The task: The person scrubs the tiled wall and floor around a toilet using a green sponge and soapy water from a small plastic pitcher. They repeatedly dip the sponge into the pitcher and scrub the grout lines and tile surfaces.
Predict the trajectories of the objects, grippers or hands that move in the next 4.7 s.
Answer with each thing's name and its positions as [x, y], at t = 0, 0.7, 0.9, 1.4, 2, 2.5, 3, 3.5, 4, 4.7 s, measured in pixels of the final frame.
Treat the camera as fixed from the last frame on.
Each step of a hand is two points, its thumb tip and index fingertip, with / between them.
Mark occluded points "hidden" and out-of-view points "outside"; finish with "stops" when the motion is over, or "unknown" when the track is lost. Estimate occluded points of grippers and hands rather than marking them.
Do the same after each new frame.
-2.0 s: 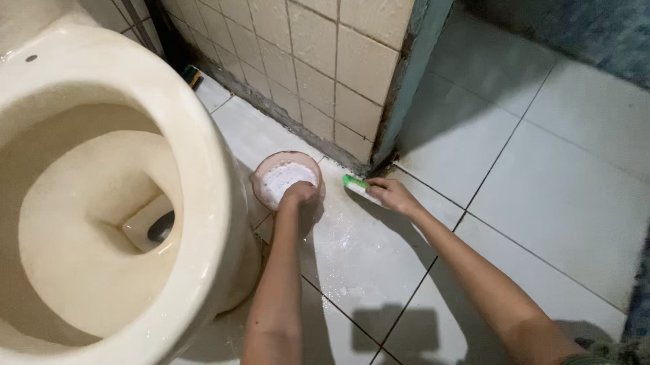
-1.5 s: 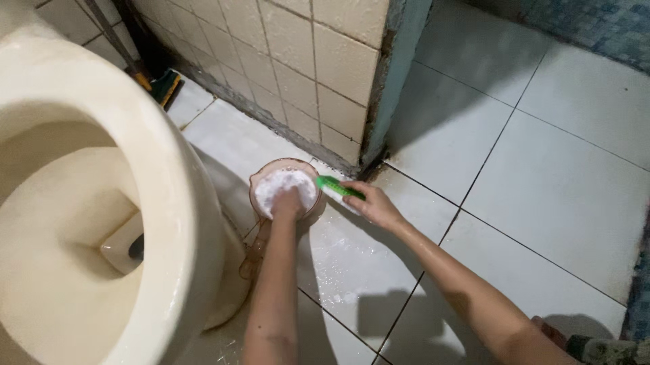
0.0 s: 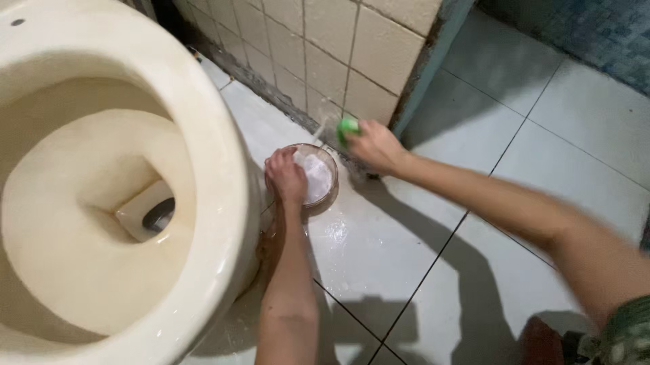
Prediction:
green and white scrub brush: [348, 131] [392, 168] [409, 145] [397, 131] [410, 134] [391, 154] [427, 103] [415, 89] [422, 44] outside
left hand: [295, 165]/[294, 148] [333, 126]/[336, 146] [339, 123]/[342, 136] [352, 113]/[361, 124] [367, 122]/[374, 135] [370, 127]/[371, 148] [364, 113]/[364, 136] [352, 90]/[359, 118] [352, 31]/[357, 61] outside
right hand: [360, 151]/[351, 145] [396, 182]/[403, 165] [405, 157]/[422, 145] [391, 140]/[416, 127] [411, 133]/[423, 126] [394, 151]/[388, 154] [416, 120]/[446, 99] [410, 135]/[415, 103] [427, 102]/[416, 57] outside

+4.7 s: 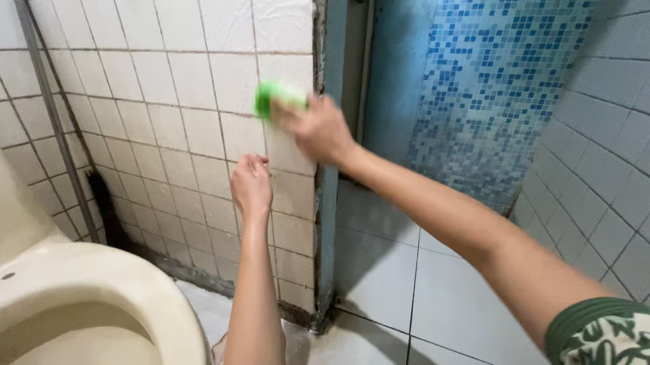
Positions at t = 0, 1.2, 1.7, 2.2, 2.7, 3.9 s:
green and white scrub brush: [279, 102] [221, 113] [254, 222] [282, 289] [250, 266] [257, 332]
small translucent pink plastic pitcher: [220, 353] [220, 353] [220, 353] [220, 353] [220, 353] [254, 340]
left hand: [254, 155]/[263, 161] [220, 230]/[232, 236] [233, 254]/[242, 259] [247, 278]/[252, 285] [233, 295]/[230, 293] [239, 340]/[242, 336]
right hand: [294, 128]/[270, 114] [251, 141]/[218, 123] [280, 234]/[252, 231] [295, 288]/[277, 285] [259, 271]/[248, 262] [263, 341]/[260, 332]

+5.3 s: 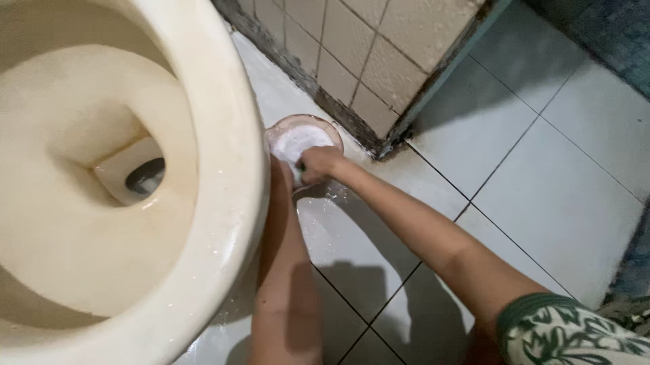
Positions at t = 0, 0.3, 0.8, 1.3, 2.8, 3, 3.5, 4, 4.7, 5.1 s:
green and white scrub brush: [301, 167] [303, 171] [312, 153] [318, 182] [326, 98] [304, 54] [360, 50] outside [335, 43] outside
left hand: [268, 149]/[259, 128] [267, 149]/[257, 129] [266, 148]/[256, 130] [264, 144]/[254, 126] [307, 97]/[305, 88] [310, 99]/[304, 86] [315, 75]/[311, 57] outside/[344, 2] [305, 41]/[321, 55] [285, 57]/[304, 69]
right hand: [309, 177]/[298, 168] [307, 172]/[302, 172] [315, 160]/[310, 154] [323, 172]/[315, 170] [343, 110]/[336, 105] [323, 92]/[306, 76] [383, 79]/[357, 65] outside [356, 62]/[330, 46] outside

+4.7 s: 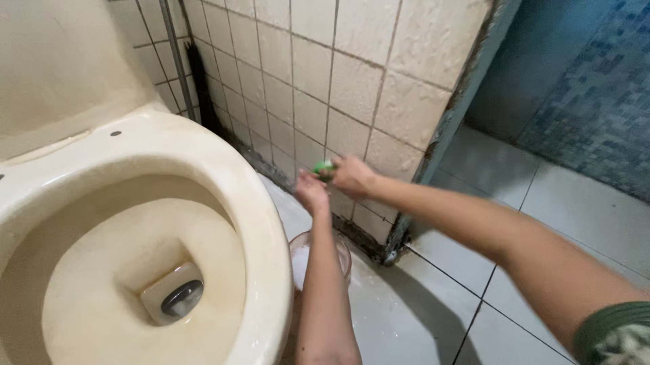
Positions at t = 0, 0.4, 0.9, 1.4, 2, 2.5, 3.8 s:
green and white scrub brush: [325, 170] [262, 89] [299, 166] outside outside outside [308, 135]
left hand: [303, 171]/[316, 178] [290, 182]/[305, 188] [285, 171]/[298, 177] [322, 85]/[335, 99] outside outside [307, 186]/[299, 185]
right hand: [343, 181]/[322, 173] [277, 112]/[261, 100] [311, 188]/[299, 177] outside outside outside [323, 159]/[314, 151]

